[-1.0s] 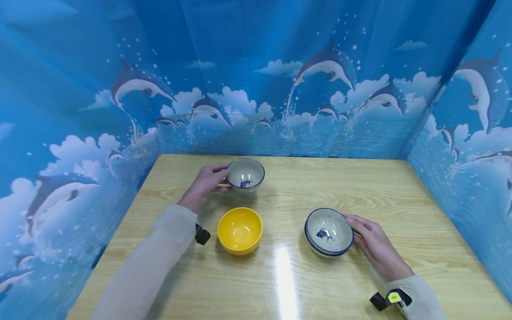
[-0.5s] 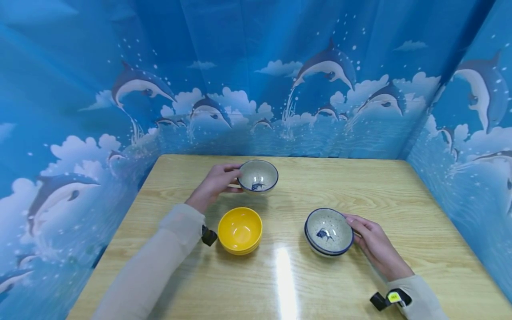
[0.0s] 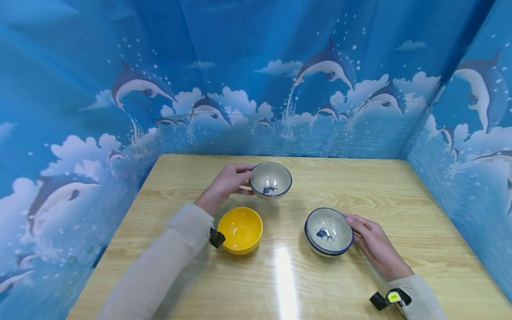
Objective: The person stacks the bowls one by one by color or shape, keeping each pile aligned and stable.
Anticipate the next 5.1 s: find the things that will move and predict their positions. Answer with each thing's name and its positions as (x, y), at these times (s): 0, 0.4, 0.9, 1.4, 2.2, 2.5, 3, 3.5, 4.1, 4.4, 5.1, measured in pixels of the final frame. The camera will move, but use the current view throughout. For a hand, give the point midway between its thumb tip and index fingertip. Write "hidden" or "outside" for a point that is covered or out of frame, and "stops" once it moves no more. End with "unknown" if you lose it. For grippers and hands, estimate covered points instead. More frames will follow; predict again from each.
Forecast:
blue-rimmed ceramic bowl with fish motif: (270, 180) (281, 185) (293, 191) (306, 200) (320, 209) (325, 215) (327, 221) (329, 224) stops
left hand: (256, 171) (266, 175) (278, 180) (290, 188) (304, 196) (309, 200) (313, 204) (316, 208) stops

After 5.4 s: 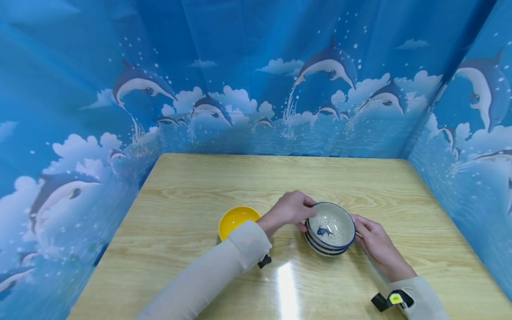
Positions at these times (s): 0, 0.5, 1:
left hand: (317, 210) (316, 208) (307, 200)

